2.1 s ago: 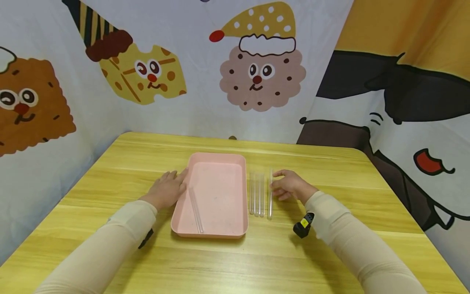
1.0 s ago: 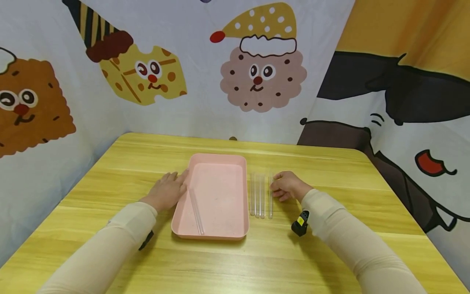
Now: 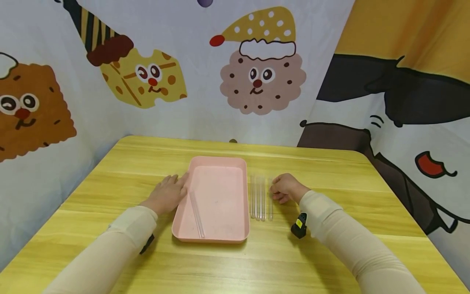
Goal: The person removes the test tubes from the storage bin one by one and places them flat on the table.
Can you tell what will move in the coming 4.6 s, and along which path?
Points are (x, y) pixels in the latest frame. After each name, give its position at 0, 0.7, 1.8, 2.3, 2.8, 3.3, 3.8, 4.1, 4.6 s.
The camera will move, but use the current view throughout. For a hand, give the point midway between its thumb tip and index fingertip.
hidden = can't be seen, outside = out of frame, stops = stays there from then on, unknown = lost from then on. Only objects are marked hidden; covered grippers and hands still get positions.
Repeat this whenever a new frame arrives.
right hand: (272, 188) (273, 187) (276, 182) (275, 176) (271, 173) (267, 174) (261, 174) (256, 174) (247, 172)

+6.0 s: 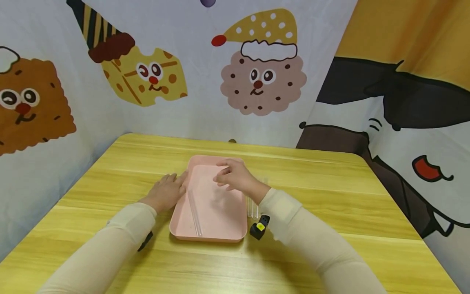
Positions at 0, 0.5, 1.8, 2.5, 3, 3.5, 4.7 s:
right hand: (215, 171) (207, 174) (196, 189) (195, 197) (194, 200) stops

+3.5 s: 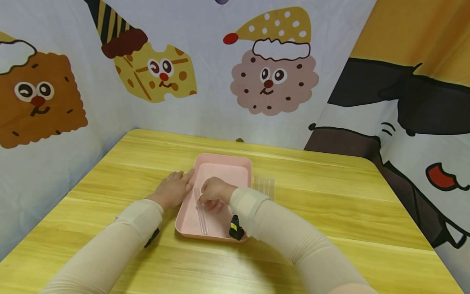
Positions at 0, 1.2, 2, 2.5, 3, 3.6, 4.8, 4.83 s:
clear test tube: (201, 212) (204, 211) (207, 204) (211, 195) (218, 189) (226, 185) (251, 180) (252, 181)
right hand: (201, 200) (202, 199) (206, 189) (211, 181) (218, 175) (226, 171) (253, 166) (254, 166)

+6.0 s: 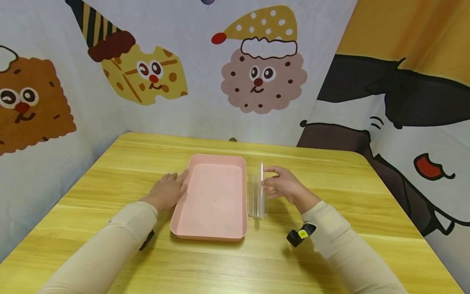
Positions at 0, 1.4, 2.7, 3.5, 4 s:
clear test tube: (262, 189) (274, 197) (273, 199) (273, 199) hidden
right hand: (264, 176) (277, 184) stops

